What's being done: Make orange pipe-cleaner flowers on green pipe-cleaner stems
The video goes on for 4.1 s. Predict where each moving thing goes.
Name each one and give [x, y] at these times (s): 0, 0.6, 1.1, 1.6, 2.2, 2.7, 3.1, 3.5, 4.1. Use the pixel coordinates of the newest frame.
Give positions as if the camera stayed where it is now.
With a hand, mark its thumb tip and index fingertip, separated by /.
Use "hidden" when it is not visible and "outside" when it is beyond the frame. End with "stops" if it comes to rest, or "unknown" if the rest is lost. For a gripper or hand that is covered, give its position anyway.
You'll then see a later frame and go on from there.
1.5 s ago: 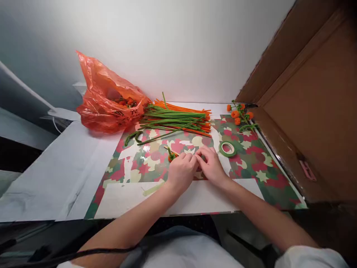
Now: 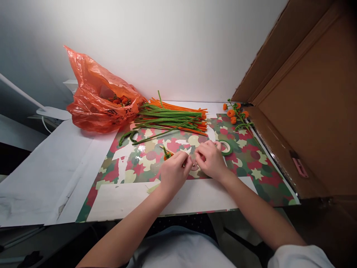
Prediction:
strip of green floral tape: [153, 189] [150, 190] [158, 200] [170, 215] [152, 222] [164, 203] [176, 180] [178, 164] [178, 160]
left hand: [188, 157]/[186, 168] [186, 166]/[192, 172] [195, 192]/[202, 205] [195, 244]/[200, 237] [153, 197]/[164, 196] [156, 195]/[162, 198] [155, 180]/[162, 179] [154, 165]/[159, 162] [161, 158]/[162, 160]
right hand: [197, 153]/[198, 158] [195, 153]/[193, 157] [198, 149]/[193, 153] [168, 217]/[165, 216] [149, 215]/[155, 210] [179, 185]/[177, 190] [195, 174]/[191, 179] [200, 161]/[201, 165] [191, 156]/[190, 150]

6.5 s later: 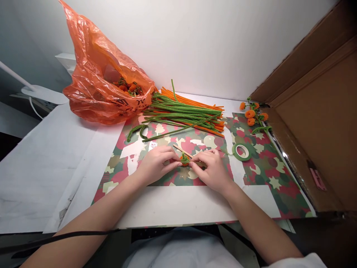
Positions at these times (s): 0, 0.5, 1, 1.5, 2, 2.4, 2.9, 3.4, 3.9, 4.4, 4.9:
orange pipe-cleaner flower with green stem: [185, 160] [185, 160] [185, 160] [184, 163] [186, 165] [186, 166] [184, 166] [183, 168] [181, 172] stops
left hand: [181, 162]/[180, 163] [181, 161]/[180, 161] [182, 159]/[182, 163] [180, 163]/[180, 169] [183, 168]/[185, 174] [185, 169]/[182, 176] [184, 167]/[182, 172] [182, 168]/[184, 173] [184, 171]/[184, 175] [185, 166]/[181, 169] [185, 167]/[182, 173]
right hand: [192, 162]/[192, 167] [193, 162]/[194, 166] [193, 159]/[193, 163] [189, 155]/[184, 172] [187, 160]/[186, 169] [186, 163]/[192, 173] [185, 170]/[186, 170] [185, 164]/[187, 169] stops

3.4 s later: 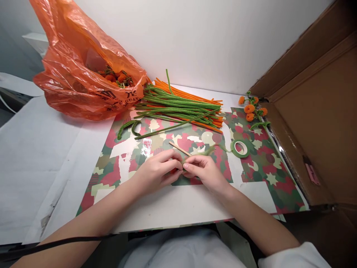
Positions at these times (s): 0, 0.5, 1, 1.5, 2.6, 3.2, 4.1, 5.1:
orange pipe-cleaner flower with green stem: [180, 167] [178, 171] [177, 169] [177, 169] [175, 174] [174, 169] [157, 151] [177, 171]
strip of green floral tape: [200, 154] [199, 153] [199, 154] [200, 154] [197, 154] [189, 169] [186, 167] hidden
left hand: [179, 168]/[181, 173] [181, 171]/[181, 175] [182, 165]/[177, 168] [182, 166]/[179, 173] [178, 172]/[179, 178] [179, 171]/[174, 177] [162, 150]/[161, 157] [174, 160]/[179, 169]
right hand: [182, 164]/[183, 168] [181, 162]/[183, 165] [182, 164]/[184, 167] [183, 163]/[184, 166] [182, 163]/[184, 166] [181, 172]/[181, 176] [195, 169]/[192, 174] [181, 170]/[182, 168]

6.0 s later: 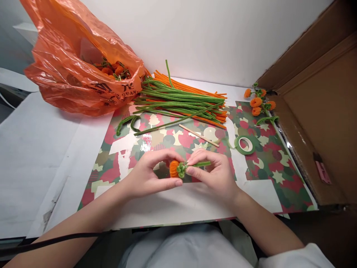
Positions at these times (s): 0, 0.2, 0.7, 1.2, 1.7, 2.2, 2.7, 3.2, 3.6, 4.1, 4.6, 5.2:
orange pipe-cleaner flower with green stem: [180, 169] [178, 170] [179, 170] [180, 167] [179, 168] [179, 168] [177, 165] [177, 165] [172, 160] stops
strip of green floral tape: hidden hidden hidden hidden hidden hidden hidden [188, 168] [187, 161] [189, 158] [213, 174] [178, 177]
left hand: [182, 180]/[183, 167] [180, 178]/[184, 168] [179, 180]/[184, 164] [182, 178]/[186, 163] [181, 165]/[182, 165] [179, 165]/[181, 166] [176, 168]/[179, 161] [177, 171]/[180, 166] [175, 163]/[175, 160] [175, 162]/[174, 160] [171, 154]/[174, 158] [173, 151]/[170, 156]
right hand: [185, 170]/[187, 168] [184, 170]/[187, 171] [186, 173]/[187, 174] [185, 170]/[185, 172] [187, 167]/[185, 168] [188, 165]/[186, 166] [187, 170]/[186, 157] [188, 168]/[192, 153] [189, 168]/[190, 152] [195, 160]/[197, 154] [202, 149]/[199, 150] [186, 165]/[186, 157]

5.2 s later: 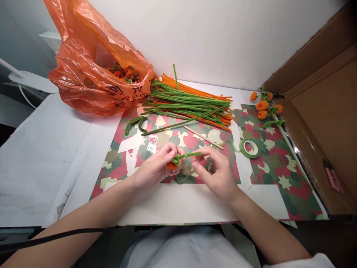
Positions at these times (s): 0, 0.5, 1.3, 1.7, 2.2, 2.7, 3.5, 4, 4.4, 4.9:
orange pipe-cleaner flower with green stem: [176, 160] [184, 164] [186, 166] [186, 164] [186, 166] [185, 165] [184, 164] [183, 163] [186, 165] [186, 167]
left hand: [179, 151]/[176, 157] [188, 173]/[187, 159] [187, 176]/[194, 159] [186, 175]/[188, 158] [187, 178]/[190, 162] [185, 169]/[182, 161] [178, 165]/[173, 175] [178, 164]/[172, 175] [180, 166]/[176, 179] [179, 168]/[175, 179]
right hand: [191, 166]/[191, 158] [191, 167]/[190, 167] [191, 165]/[191, 169] [192, 167]/[191, 160] [188, 168]/[188, 165] [189, 168]/[193, 175] [188, 168]/[190, 178] [188, 168]/[189, 176] [188, 168]/[196, 181] [190, 168]/[196, 177]

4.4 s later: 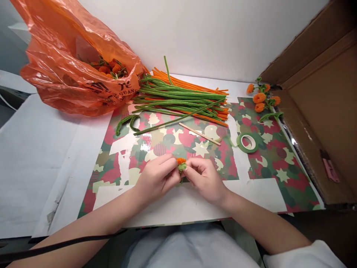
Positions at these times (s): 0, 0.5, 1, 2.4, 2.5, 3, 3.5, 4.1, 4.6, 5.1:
orange pipe-cleaner flower with green stem: [181, 165] [181, 166] [186, 160] [183, 160] [183, 161] [184, 167] [184, 166] [182, 175] [180, 184] [180, 181]
left hand: [175, 166]/[171, 180] [175, 167]/[170, 179] [183, 166]/[178, 170] [178, 162]/[178, 164] [178, 162]/[178, 165] [179, 164]/[182, 167] [179, 161]/[178, 165] [178, 171]/[179, 174] [177, 173]/[178, 179] [178, 172]/[174, 177]
right hand: [184, 167]/[193, 180] [186, 167]/[192, 176] [192, 162]/[194, 173] [187, 163]/[188, 173] [188, 164]/[189, 174] [186, 165]/[197, 175] [188, 165]/[197, 175] [183, 173]/[191, 183] [181, 176]/[192, 187] [184, 172]/[190, 182]

